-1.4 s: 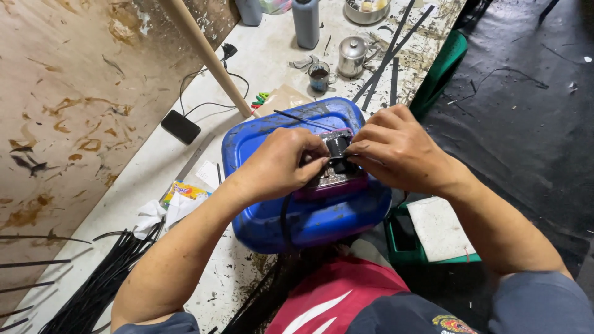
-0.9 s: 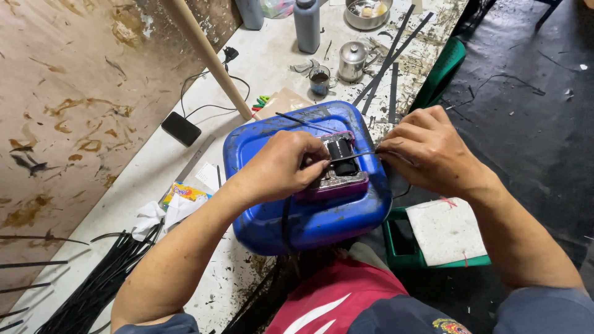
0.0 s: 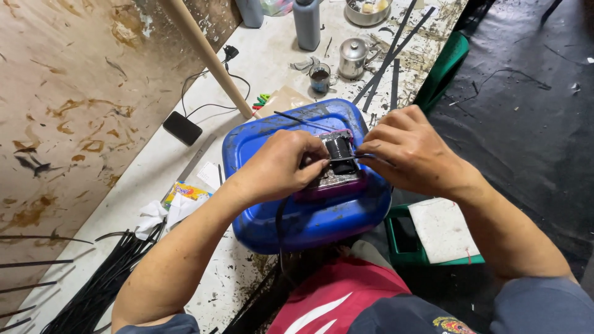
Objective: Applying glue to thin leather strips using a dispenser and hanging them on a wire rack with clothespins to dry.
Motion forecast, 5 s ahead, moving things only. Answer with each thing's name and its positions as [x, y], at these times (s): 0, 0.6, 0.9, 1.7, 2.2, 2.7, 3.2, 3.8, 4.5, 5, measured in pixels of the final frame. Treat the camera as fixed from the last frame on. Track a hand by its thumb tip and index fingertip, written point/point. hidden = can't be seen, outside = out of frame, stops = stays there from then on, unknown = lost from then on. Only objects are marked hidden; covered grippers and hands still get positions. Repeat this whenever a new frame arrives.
right hand: [357, 157]/[361, 153] [381, 152]/[384, 147] [345, 157]/[350, 155] [347, 159]/[349, 155] [376, 155]/[377, 149] [358, 157]/[363, 156] [358, 164]/[359, 156] [354, 161]/[356, 156] [353, 168]/[357, 159] [358, 167]/[364, 159]

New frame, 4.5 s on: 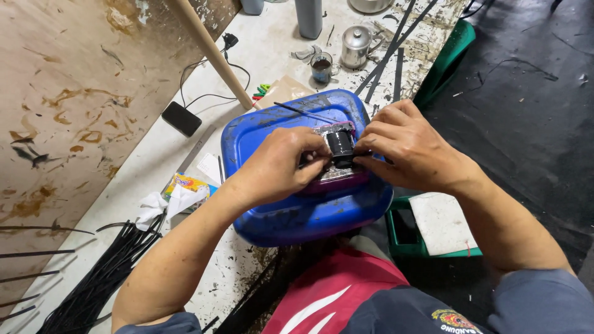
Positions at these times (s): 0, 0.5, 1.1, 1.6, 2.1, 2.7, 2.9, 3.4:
thin black leather strip: [346, 155] [348, 157] [377, 152] [391, 150] [407, 148] [429, 146] [435, 146] [430, 172]
left hand: [323, 162]/[323, 163] [328, 164]/[328, 162] [328, 163]/[328, 162] [328, 161]/[343, 157] [344, 157]/[352, 153] [359, 152]/[370, 143] [365, 153]/[373, 142] [356, 184]/[356, 181]
right hand: [354, 160]/[358, 151] [359, 159]/[365, 151] [395, 151]/[403, 145] [412, 149]/[421, 147] [428, 147]/[440, 145] [455, 145]/[464, 145] [462, 146]/[472, 146] [445, 173]/[454, 167]

